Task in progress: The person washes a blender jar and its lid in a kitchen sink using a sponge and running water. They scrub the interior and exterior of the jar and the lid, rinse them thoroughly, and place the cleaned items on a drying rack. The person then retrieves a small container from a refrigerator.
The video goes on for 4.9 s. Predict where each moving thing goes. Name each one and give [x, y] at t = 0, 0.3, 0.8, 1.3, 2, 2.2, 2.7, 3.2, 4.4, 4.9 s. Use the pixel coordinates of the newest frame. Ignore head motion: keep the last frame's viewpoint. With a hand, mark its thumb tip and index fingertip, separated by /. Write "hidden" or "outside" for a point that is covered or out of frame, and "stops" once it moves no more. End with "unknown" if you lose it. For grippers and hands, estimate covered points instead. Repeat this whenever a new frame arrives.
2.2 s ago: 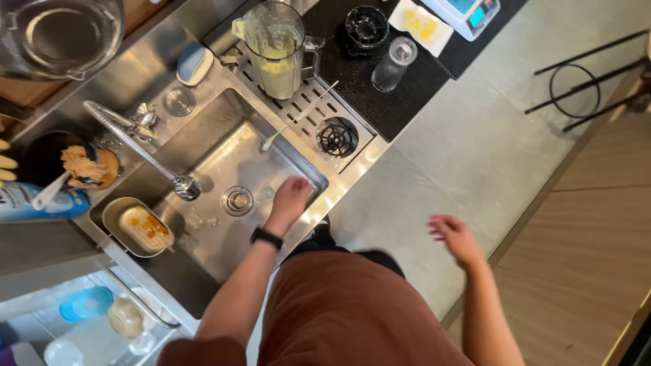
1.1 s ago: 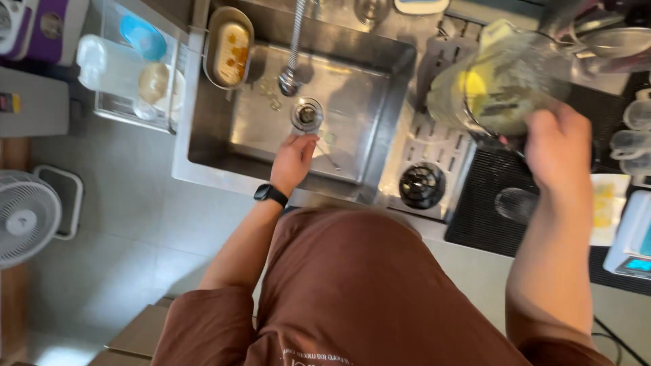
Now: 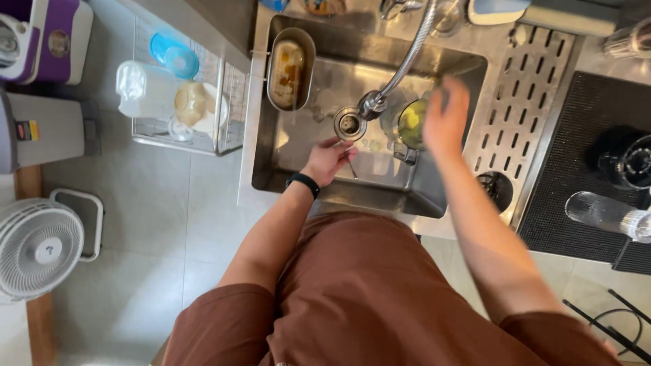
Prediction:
clear blender jar: [411, 124] [411, 124] [411, 124] [411, 124] [411, 124] [411, 124] [411, 124] [411, 124] [418, 124] [334, 118]
long metal bar spoon: [348, 159] [347, 157] [338, 166] [363, 158] [365, 163] [367, 156] [363, 150] [372, 143] hidden hidden
left hand: [348, 143]/[342, 138] [348, 144]/[348, 139] [340, 164]/[342, 156] [358, 138]/[362, 141] [347, 131]/[352, 139] [345, 122]/[344, 121] [339, 121]/[345, 113] [358, 130]/[352, 140] [422, 147]/[401, 149] [348, 129]/[337, 145]
right hand: [437, 93]/[444, 84] [408, 31]/[415, 17] [355, 126]/[347, 122] [366, 166]/[361, 162] [393, 197]/[384, 192] [392, 184]/[383, 180] [393, 186]/[387, 181] [385, 165]/[382, 151] outside unknown

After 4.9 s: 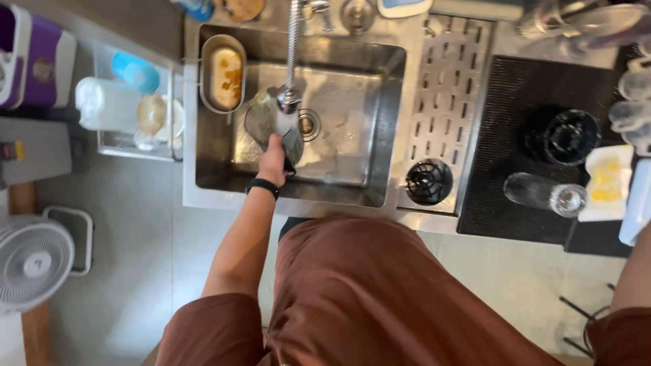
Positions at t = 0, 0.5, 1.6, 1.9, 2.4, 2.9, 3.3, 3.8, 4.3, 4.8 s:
clear blender jar: [273, 122] [273, 137] [264, 136] [266, 139] [279, 138] [283, 134] [288, 138] [264, 148] [256, 157] [285, 139]
chrome flexible faucet sprayer: [289, 100] [289, 100] [296, 114] [273, 103] [279, 124] [298, 115] [301, 121] [305, 107] [316, 103] [296, 119]
left hand: [287, 132]/[285, 148] [263, 150]/[259, 164] [263, 145]/[242, 161] [258, 148]/[246, 165] [274, 157]/[265, 168] [275, 150]/[280, 153] [280, 150]/[273, 160] [300, 156]/[293, 159] [303, 155]/[303, 153] [274, 157]/[271, 161]

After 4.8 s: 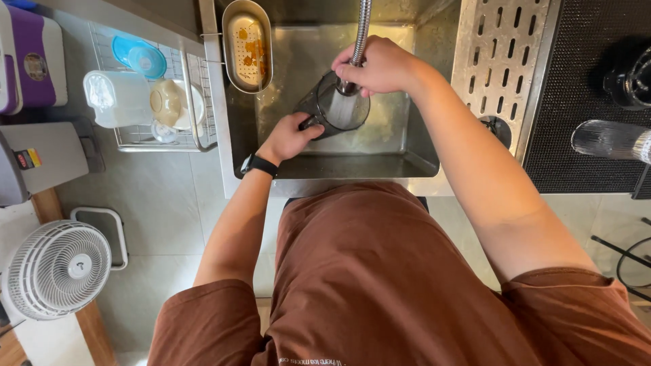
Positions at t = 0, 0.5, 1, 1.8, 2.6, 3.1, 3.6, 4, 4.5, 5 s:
clear blender jar: [333, 107] [324, 92] [326, 94] [326, 105] [337, 99] [338, 106] [333, 108] [330, 111] [325, 109] [328, 101]
chrome flexible faucet sprayer: [349, 81] [342, 87] [343, 79] [341, 83] [342, 85] [350, 75] [356, 70] stops
left hand: [322, 129]/[317, 134] [314, 122]/[315, 116] [317, 125]/[322, 124] [332, 122]/[330, 130] [325, 123]/[332, 134] [303, 119]/[313, 134] [307, 119]/[316, 136] [310, 117]/[315, 135] [321, 118]/[326, 126] [323, 109]/[325, 116]
right hand: [342, 70]/[335, 72] [331, 75]/[325, 72] [335, 66]/[328, 67] [334, 69]/[329, 68] [336, 67]/[333, 71] [345, 56]/[346, 61] [338, 118]/[336, 105] [333, 122]/[329, 109] [334, 116]/[331, 107] [343, 115]/[336, 107]

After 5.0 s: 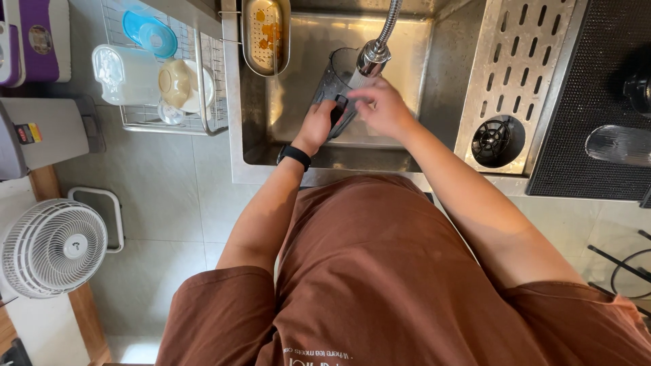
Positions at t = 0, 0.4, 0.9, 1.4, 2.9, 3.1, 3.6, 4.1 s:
clear blender jar: [341, 89] [339, 100] [354, 92] [307, 122] [346, 104] [340, 101] [328, 102] [344, 85]
chrome flexible faucet sprayer: [372, 58] [372, 58] [389, 46] [394, 46] [386, 58] stops
left hand: [336, 97]/[336, 105] [322, 116]/[320, 131] [355, 117]/[348, 117] [349, 129]/[352, 130] [343, 137]/[328, 122] [339, 135]/[321, 126] [320, 130]/[307, 133] [354, 107]/[341, 118]
right hand: [356, 104]/[349, 96] [386, 79]/[394, 42] [375, 52]/[378, 36] [382, 50]/[385, 33] [369, 101]/[383, 95] [366, 86]/[374, 82] [347, 73]/[349, 85] [387, 103]/[386, 101]

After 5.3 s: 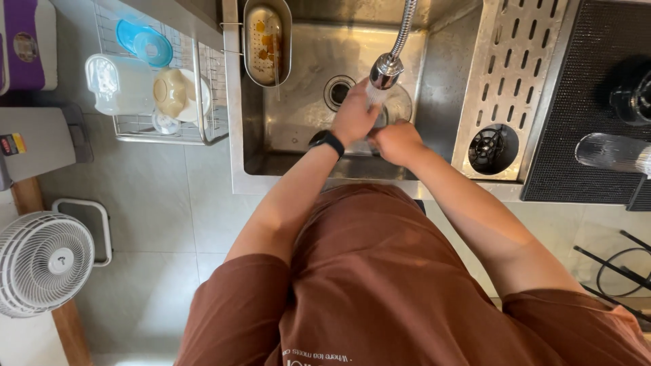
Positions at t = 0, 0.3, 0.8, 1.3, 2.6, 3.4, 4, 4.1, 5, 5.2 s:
clear blender jar: [384, 115] [385, 124] [376, 103] [352, 118] [342, 126] [387, 113] [377, 82] [365, 94] [307, 125] [320, 131]
left hand: [379, 104]/[369, 79] [367, 102]/[366, 88] [312, 124]/[316, 122] [289, 125]/[287, 121] [276, 124]/[289, 116] [373, 85]/[377, 89] [305, 120]/[303, 119] [298, 119]/[295, 121] [290, 177]/[251, 138] [304, 184]/[271, 136]
right hand: [372, 145]/[384, 146] [378, 156]/[385, 153] [368, 140]/[378, 138] [359, 126]/[360, 126] [363, 122]/[367, 123] [374, 147]/[388, 147] [367, 119]/[383, 120] [365, 118]/[378, 119] [368, 92]/[351, 95] [366, 100]/[350, 107]

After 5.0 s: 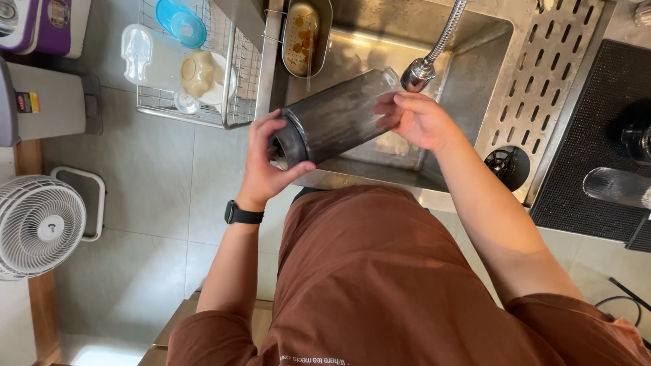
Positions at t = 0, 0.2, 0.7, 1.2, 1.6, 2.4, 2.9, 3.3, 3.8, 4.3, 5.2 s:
clear blender jar: [336, 119] [347, 126] [391, 100] [377, 109] [378, 127] [389, 101] [364, 117] [357, 110] [347, 121] [346, 128] [357, 125]
rainbow sponge brush with white handle: hidden hidden hidden hidden hidden hidden hidden outside outside outside [360, 117]
left hand: [314, 165]/[283, 122] [325, 175]/[302, 123] [324, 155]/[315, 127] [334, 133]/[329, 116] [364, 99]/[359, 90] [388, 127]/[367, 109] [383, 143]/[369, 126] [377, 127]/[354, 135] [377, 128]/[356, 131] [360, 146]/[341, 131] [362, 157]/[346, 147]
right hand: [397, 97]/[380, 98] [395, 104]/[378, 109] [379, 133]/[395, 133] [393, 144]/[397, 139] [408, 151]/[398, 145] [402, 138]/[399, 129] [373, 108]/[372, 113] [329, 2]/outside outside outside [377, 114]/[372, 115]

